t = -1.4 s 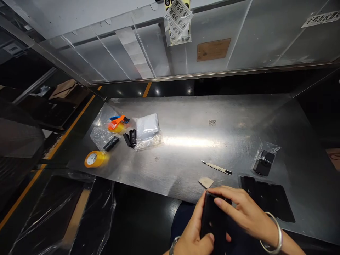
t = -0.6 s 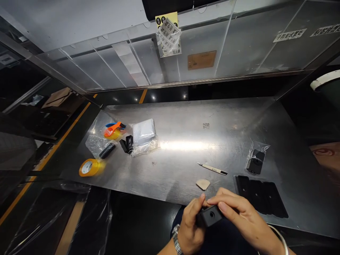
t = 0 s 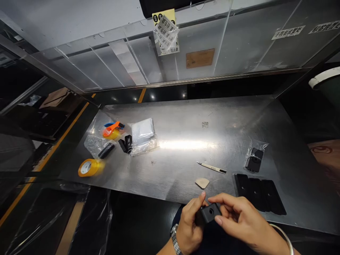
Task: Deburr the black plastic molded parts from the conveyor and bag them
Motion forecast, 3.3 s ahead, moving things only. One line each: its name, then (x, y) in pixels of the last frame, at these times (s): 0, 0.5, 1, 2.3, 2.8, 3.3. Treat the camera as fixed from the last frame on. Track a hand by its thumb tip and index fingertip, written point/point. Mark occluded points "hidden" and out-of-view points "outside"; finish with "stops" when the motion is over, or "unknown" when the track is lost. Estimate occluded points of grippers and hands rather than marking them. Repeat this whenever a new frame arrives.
black plastic molded shell: (209, 214) (206, 206) (197, 207) (194, 214) (220, 216) (252, 218)
left hand: (205, 219)/(203, 194) (202, 214)/(200, 190) (195, 210)/(192, 190) (193, 213)/(199, 201) unknown
right hand: (214, 215)/(206, 206) (212, 208)/(203, 201) (200, 199)/(193, 196) (198, 204)/(201, 209) (284, 250)/(269, 235) (277, 223)/(260, 205)

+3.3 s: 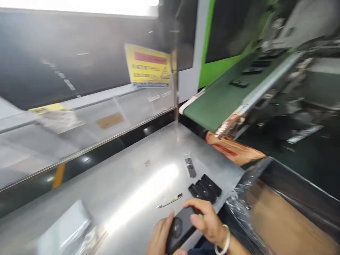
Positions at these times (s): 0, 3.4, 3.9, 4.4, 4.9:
black plastic molded shell: (181, 229) (162, 225) (163, 227) (153, 234) (147, 240)
right hand: (186, 218)/(182, 211) (169, 200)/(158, 197) (163, 195)/(161, 193) (159, 222)/(156, 194) (151, 239)/(143, 211)

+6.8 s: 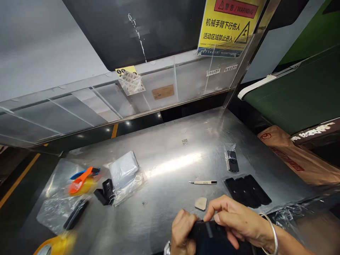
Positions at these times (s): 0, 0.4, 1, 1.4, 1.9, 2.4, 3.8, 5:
black plastic molded shell: (207, 231) (206, 227) (204, 212) (208, 202) (238, 201) (239, 204) (208, 199) (179, 224)
left hand: (199, 227)/(202, 225) (196, 224)/(200, 221) (190, 220)/(198, 206) (202, 215)/(203, 195) (242, 227)/(230, 190) (224, 206)/(232, 194) (199, 189)/(220, 204) (168, 225)/(191, 224)
right hand: (215, 218)/(207, 219) (213, 216)/(208, 220) (207, 202)/(207, 200) (214, 189)/(207, 183) (248, 173)/(234, 175) (251, 176)/(238, 181) (211, 171)/(206, 179) (184, 185)/(180, 200)

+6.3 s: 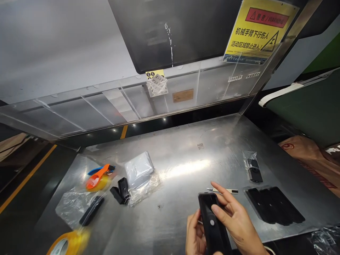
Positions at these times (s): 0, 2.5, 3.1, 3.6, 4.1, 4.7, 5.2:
black plastic molded shell: (214, 224) (220, 230) (223, 228) (227, 226) (224, 225) (215, 216) (206, 225)
right hand: (213, 201)/(210, 182) (224, 210)/(220, 211) (226, 209)/(224, 210) (229, 207)/(218, 201) (224, 199)/(216, 198) (209, 187)/(207, 188) (202, 192)/(200, 192)

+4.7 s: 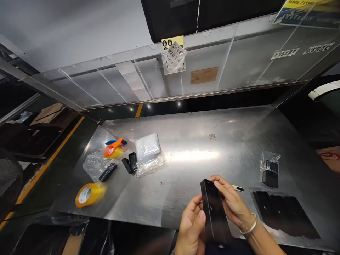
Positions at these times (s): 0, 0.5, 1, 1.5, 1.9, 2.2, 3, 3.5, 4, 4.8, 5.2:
black plastic molded shell: (214, 211) (202, 216) (194, 219) (190, 218) (188, 212) (193, 220) (198, 228) (202, 224) (198, 218) (206, 222) (208, 227)
beige wedge-shaped deburring block: hidden hidden hidden hidden (220, 204) (220, 204) (220, 204) (220, 204) (220, 204) (223, 218) (226, 232)
left hand: (204, 211)/(206, 194) (196, 219)/(203, 200) (185, 214)/(202, 214) (182, 213)/(197, 212) (183, 208)/(193, 207) (186, 213)/(193, 216) (191, 216)/(197, 223) (195, 214)/(206, 217) (209, 233)/(198, 201) (205, 223)/(204, 210) (211, 233)/(208, 214)
right hand: (213, 181)/(210, 182) (205, 185)/(203, 184) (203, 189)/(200, 187) (200, 191)/(199, 190) (205, 224)/(199, 206) outside/(179, 238) outside/(187, 236) (223, 235)/(208, 220) (232, 181)/(233, 178) (226, 232)/(215, 204) (226, 245)/(219, 213)

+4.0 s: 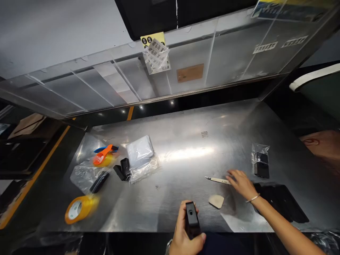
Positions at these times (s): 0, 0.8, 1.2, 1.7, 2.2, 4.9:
black plastic molded shell: (192, 220) (200, 225) (203, 229) (202, 228) (204, 228) hidden
beige wedge-shaped deburring block: (216, 201) (215, 220) (218, 236) (215, 232) (213, 224) hidden
left hand: (204, 236)/(192, 203) (200, 225)/(197, 213) (207, 234)/(202, 215) (204, 230)/(200, 211) (204, 228)/(200, 212) unknown
right hand: (225, 176)/(226, 173) (219, 234)/(207, 206) (219, 248)/(210, 216) (220, 244)/(209, 213) (220, 240)/(209, 212) outside

